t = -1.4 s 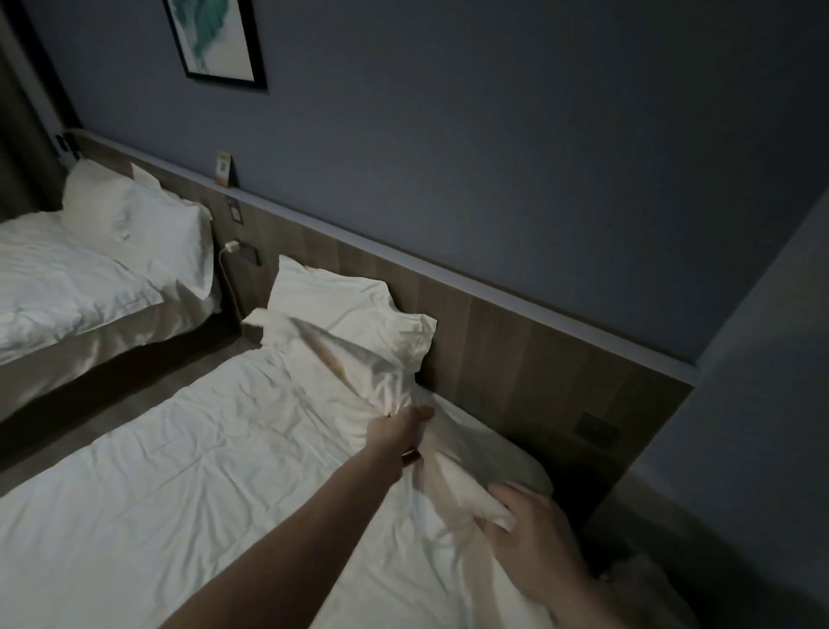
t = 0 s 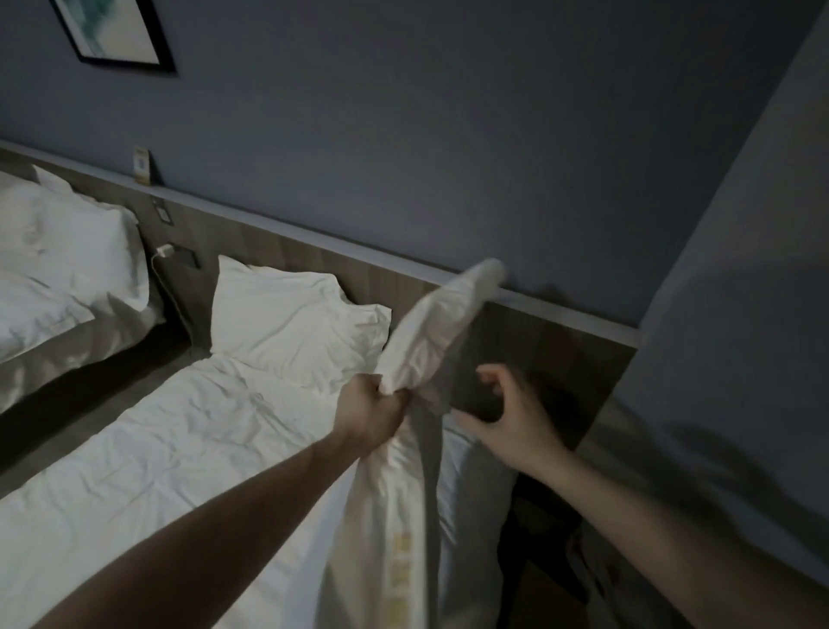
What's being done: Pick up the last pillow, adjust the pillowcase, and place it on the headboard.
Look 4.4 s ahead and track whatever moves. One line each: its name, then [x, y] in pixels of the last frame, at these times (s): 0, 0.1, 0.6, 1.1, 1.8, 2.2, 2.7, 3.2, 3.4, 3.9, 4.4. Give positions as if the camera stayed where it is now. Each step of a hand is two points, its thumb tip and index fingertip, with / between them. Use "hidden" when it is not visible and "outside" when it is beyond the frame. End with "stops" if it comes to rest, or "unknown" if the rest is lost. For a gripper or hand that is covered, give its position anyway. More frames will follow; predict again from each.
white pillow with gold lettering: [395, 467] [412, 479] [466, 443] [486, 419] [484, 390] [481, 389] [486, 393] [478, 389] [489, 382] [480, 382] [477, 382]
left hand: [402, 395]/[395, 414] [393, 388]/[390, 410] [427, 370]/[420, 396] [414, 373]/[418, 354] [431, 351]/[427, 338] [435, 327]/[434, 334] [422, 354]/[409, 329] [404, 337]/[402, 342] [398, 331]/[398, 342] [410, 324]/[392, 318] [421, 314]/[420, 319]
right hand: [454, 416]/[475, 377] [417, 459]/[441, 419] [489, 406]/[494, 411] [496, 388]/[491, 387] [537, 379]/[549, 374] [551, 381]/[552, 387] [573, 394]/[602, 393] [585, 396]/[603, 409] [608, 390]/[618, 409] [572, 379]/[564, 400] [554, 375]/[559, 369]

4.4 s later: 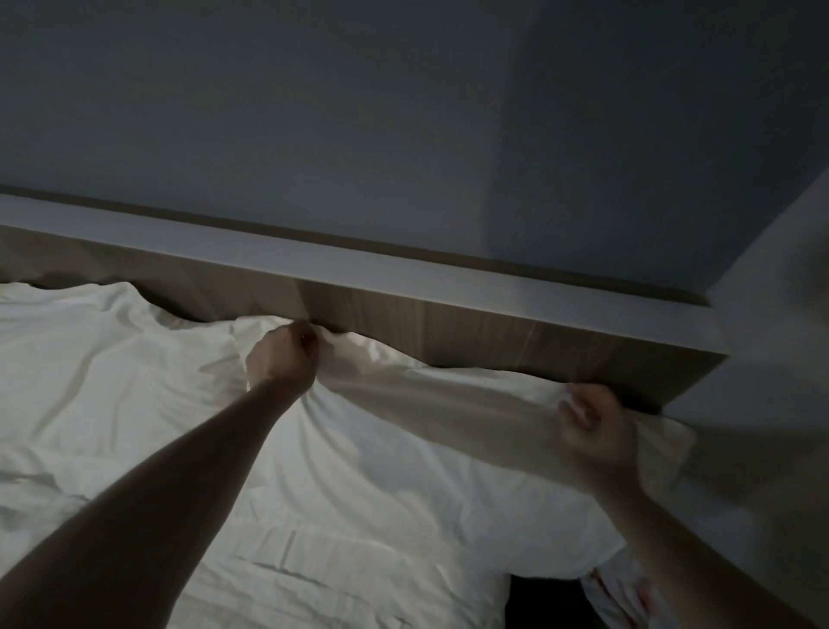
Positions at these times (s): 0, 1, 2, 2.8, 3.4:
white pillow with gold lettering: [434, 460] [437, 446] [390, 436] [390, 436] [431, 460]
left hand: [310, 336]/[312, 343] [320, 332]/[287, 325] [232, 409]/[197, 380] [201, 362]/[177, 332] [305, 439]/[293, 405]
right hand: [563, 406]/[570, 393] [555, 396]/[572, 378] [352, 376]/[356, 334] [364, 389]/[352, 349] [427, 401]/[430, 388]

